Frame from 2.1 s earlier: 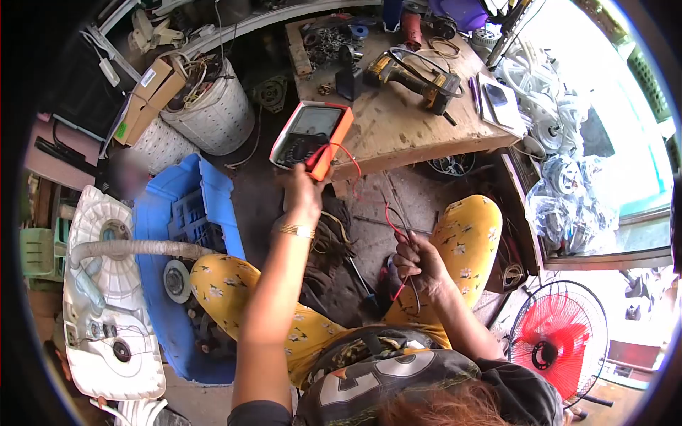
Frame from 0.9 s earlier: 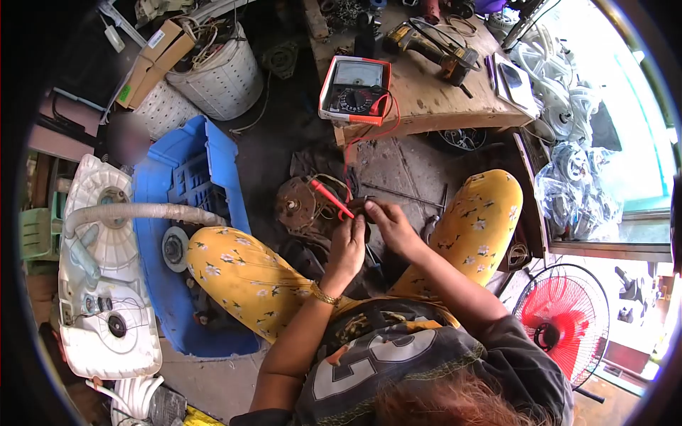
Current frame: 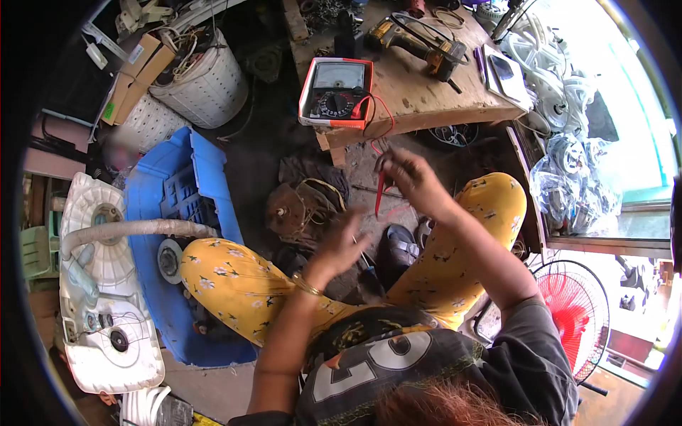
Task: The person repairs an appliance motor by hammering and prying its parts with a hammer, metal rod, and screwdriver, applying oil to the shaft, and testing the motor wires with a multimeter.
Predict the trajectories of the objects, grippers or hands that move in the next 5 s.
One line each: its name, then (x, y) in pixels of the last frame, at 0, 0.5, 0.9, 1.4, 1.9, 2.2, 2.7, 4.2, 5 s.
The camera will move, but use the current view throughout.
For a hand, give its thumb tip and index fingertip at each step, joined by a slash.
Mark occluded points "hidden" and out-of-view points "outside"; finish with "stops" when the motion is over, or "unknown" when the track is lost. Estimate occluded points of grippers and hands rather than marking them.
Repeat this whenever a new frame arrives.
red test probe: (379, 192) (397, 174) (388, 198) (333, 205) (325, 209) (319, 204) (332, 197) (317, 202) hidden
black test probe: (382, 163) (389, 163) (369, 186) hidden hidden hidden hidden hidden hidden
left hand: (362, 226)/(365, 208) (352, 217)/(351, 212) (325, 198)/(329, 202) (312, 211)/(315, 207) (312, 214)/(310, 205) (307, 207)/(299, 203) (313, 204)/(315, 203) (310, 201)/(310, 200) (324, 203)/(322, 202)
right hand: (386, 164)/(381, 170) (400, 138)/(392, 145) (366, 166)/(362, 176) (336, 206)/(330, 201) (326, 210)/(321, 200) (317, 209)/(324, 199) (322, 207)/(324, 207) (327, 210)/(330, 197) (323, 210)/(323, 202)

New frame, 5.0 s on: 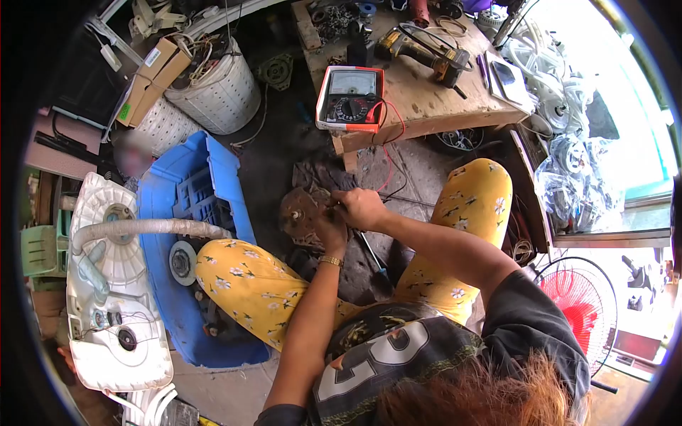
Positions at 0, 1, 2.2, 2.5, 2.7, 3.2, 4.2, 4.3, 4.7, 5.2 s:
red test probe: hidden hidden (357, 220) (358, 220) (357, 220) (355, 215) (347, 207) stops
right hand: (339, 210)/(339, 203) (335, 212)/(334, 201) (343, 195)/(346, 178) (341, 201)/(346, 189) (342, 199)/(348, 189) (346, 184)/(351, 179) (374, 98)/(373, 93) (361, 102)/(359, 98) (353, 112)/(357, 101) (353, 110)/(353, 100)

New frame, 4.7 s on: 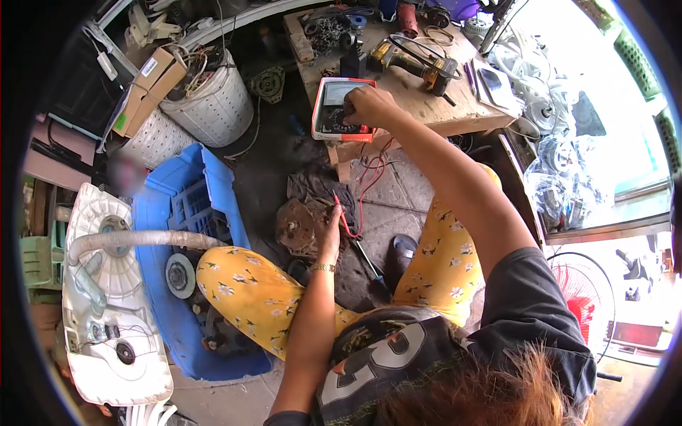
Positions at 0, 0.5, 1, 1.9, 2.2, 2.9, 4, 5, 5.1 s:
left hand: (337, 207)/(341, 207) (334, 207)/(337, 205) (344, 210)/(345, 212) (345, 210)/(347, 212) (344, 210)/(345, 212) (337, 209)/(335, 204) (322, 207)/(322, 208) (328, 209)/(328, 212) (332, 209)/(331, 211)
right hand: (348, 122)/(351, 112) (348, 121)/(347, 110) (351, 199)/(348, 190) (345, 197)/(349, 192) (345, 198)/(347, 193) (345, 205)/(344, 197) (340, 216)/(343, 203) (342, 208)/(343, 191) (338, 214)/(338, 194)

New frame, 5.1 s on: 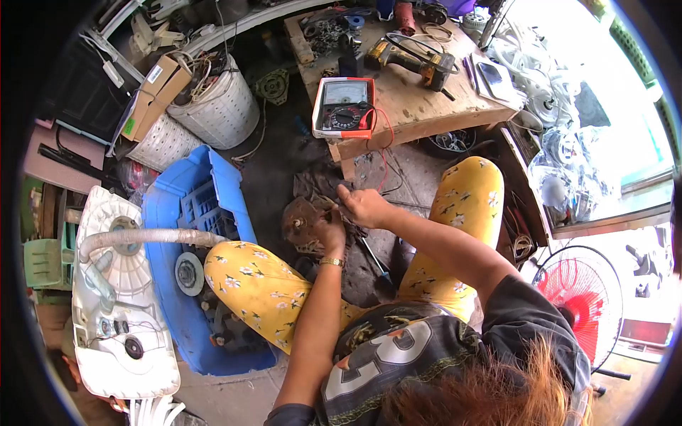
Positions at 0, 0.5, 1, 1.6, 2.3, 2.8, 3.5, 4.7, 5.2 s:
analog multimeter in orange box: (344, 108) (344, 108) (344, 108) (346, 106) (336, 96) (360, 81) hidden hidden hidden
left hand: (335, 205)/(334, 207) (344, 206)/(341, 205) (339, 209)/(336, 204) (322, 128)/(328, 134) (309, 131)/(321, 128) (341, 120)/(334, 113) (498, 47)/(498, 43) (253, 196)/(253, 192) (273, 223)/(269, 213)
right hand: (341, 209)/(340, 190) (340, 216)/(333, 202) (342, 216)/(344, 180) (380, 131)/(392, 112) (360, 177)/(354, 157) (432, 72)/(449, 34) (534, 52)/(528, 16) (612, 56)/(610, 42) (589, 64)/(587, 51)

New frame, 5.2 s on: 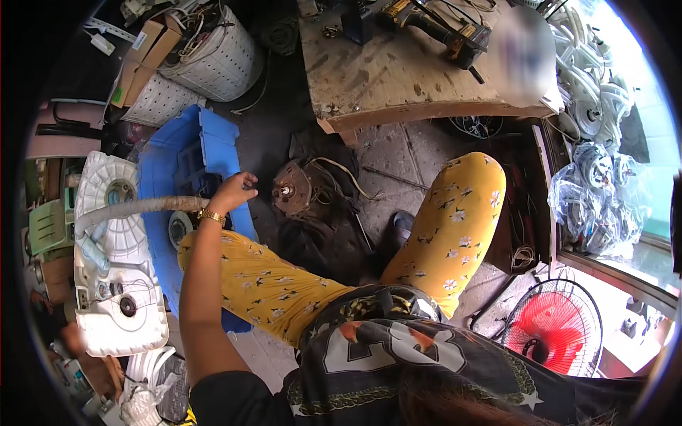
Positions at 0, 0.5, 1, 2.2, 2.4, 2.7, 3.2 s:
left hand: (255, 193)/(254, 181) (253, 196)/(252, 184) (261, 193)/(262, 177) (272, 155)/(270, 148) (261, 156)/(264, 146) (248, 149)/(254, 138) (291, 147)/(295, 135)

